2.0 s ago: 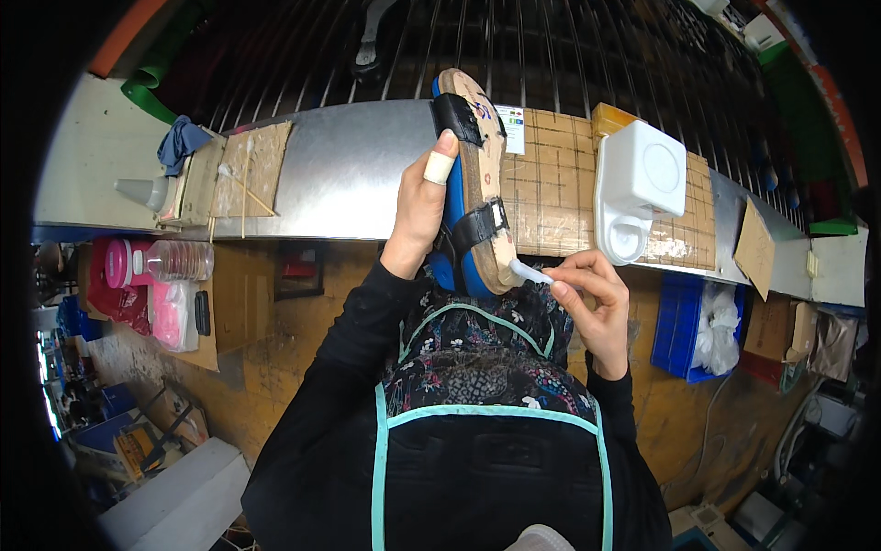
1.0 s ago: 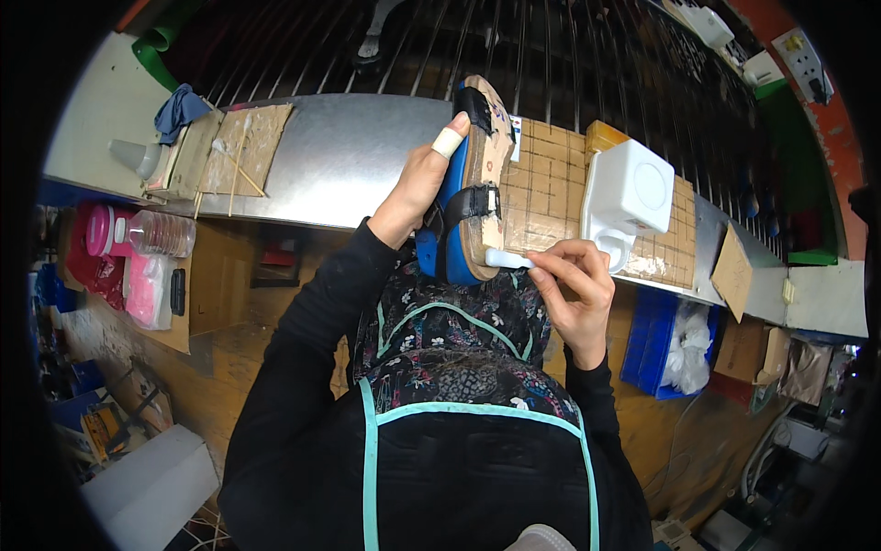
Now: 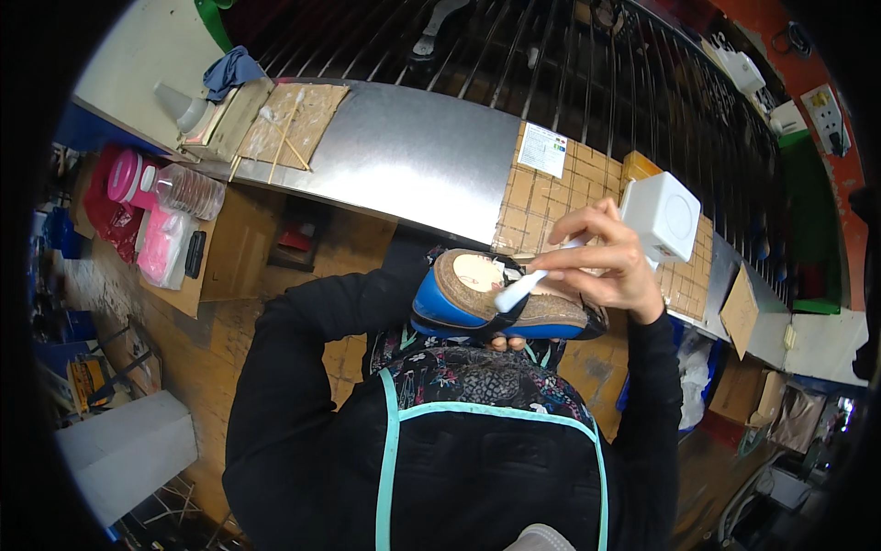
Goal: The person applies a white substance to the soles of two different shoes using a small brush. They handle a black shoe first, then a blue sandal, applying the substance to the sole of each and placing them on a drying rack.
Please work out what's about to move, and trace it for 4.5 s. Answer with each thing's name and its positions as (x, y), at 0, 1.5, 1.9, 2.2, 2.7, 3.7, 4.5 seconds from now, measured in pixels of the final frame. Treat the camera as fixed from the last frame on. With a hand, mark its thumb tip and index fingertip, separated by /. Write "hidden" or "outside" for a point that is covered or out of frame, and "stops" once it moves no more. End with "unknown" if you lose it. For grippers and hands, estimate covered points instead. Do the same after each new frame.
blue-soled sandal with black straps: (502, 298) (527, 184) (540, 186) (564, 196) (531, 152) (592, 77) (601, 65)
small white toothbrush-style brush: (534, 277) (556, 262) (566, 227) (597, 168) (594, 230) (580, 245) (568, 236)
left hand: (517, 254)/(542, 309) (514, 144)/(518, 169) (513, 154)/(516, 181) (499, 162)/(537, 171) (474, 133)/(524, 150) (554, 95)/(569, 109) (563, 123)/(568, 131)
right hand: (553, 276)/(541, 261) (559, 272)/(564, 256) (569, 241)/(573, 226) (601, 187)/(606, 174) (592, 238)/(581, 225) (584, 249)/(574, 241) (579, 227)/(568, 233)

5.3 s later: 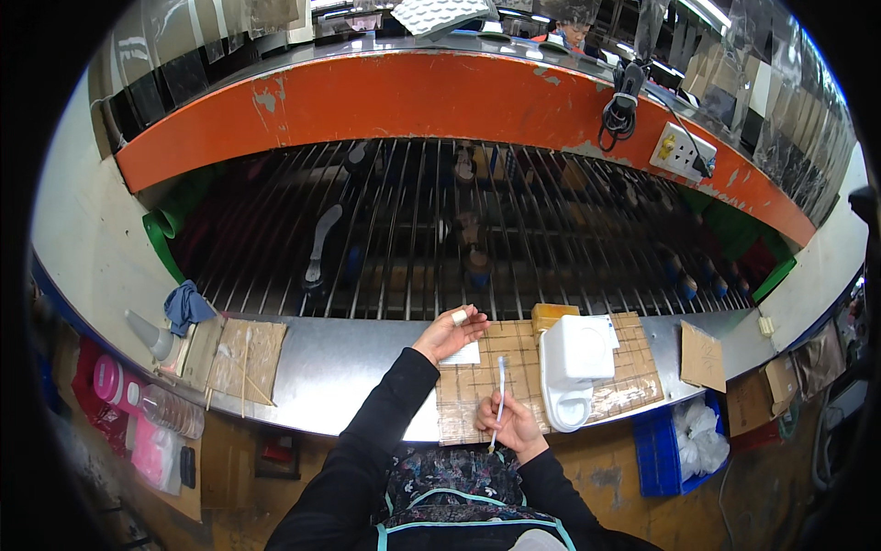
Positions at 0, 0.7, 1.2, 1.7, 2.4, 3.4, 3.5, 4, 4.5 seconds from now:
right hand: (507, 391)/(497, 402) (507, 395)/(497, 406) (507, 395)/(496, 406) (509, 394)/(499, 406) (507, 395)/(495, 406) (503, 396)/(492, 407) (503, 395)/(492, 407) (503, 395)/(492, 406) (492, 392)/(478, 400)

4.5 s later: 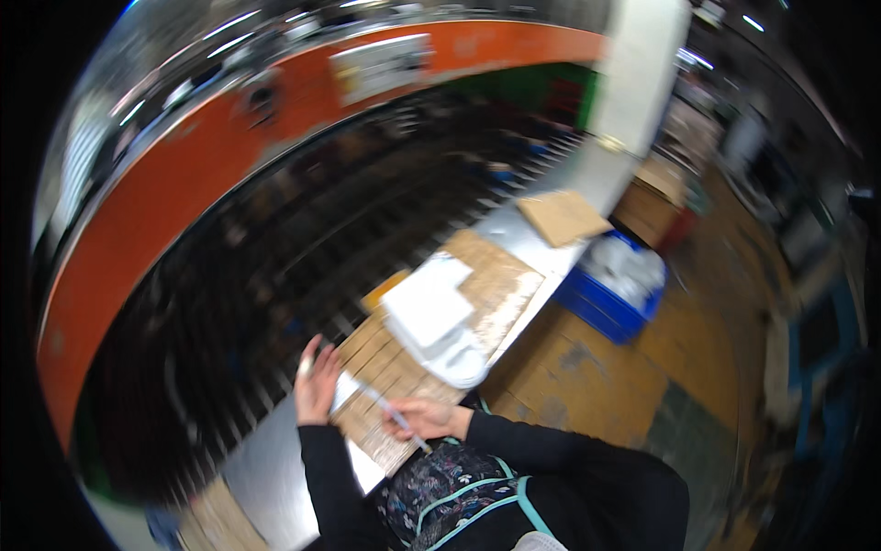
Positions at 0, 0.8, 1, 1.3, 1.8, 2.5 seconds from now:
small white toothbrush-style brush: (394, 415) (384, 412) (386, 416) (390, 416) (496, 366) (510, 336)
left hand: (304, 355)/(315, 338) (307, 408)/(322, 392) (347, 432)/(360, 420) (385, 445)/(396, 437) (424, 513)/(433, 506) outside
right hand: (389, 401)/(385, 416) (375, 394)/(370, 410) (378, 399)/(373, 415) (382, 401)/(378, 416) (494, 375)/(491, 369) (509, 333)/(508, 323)

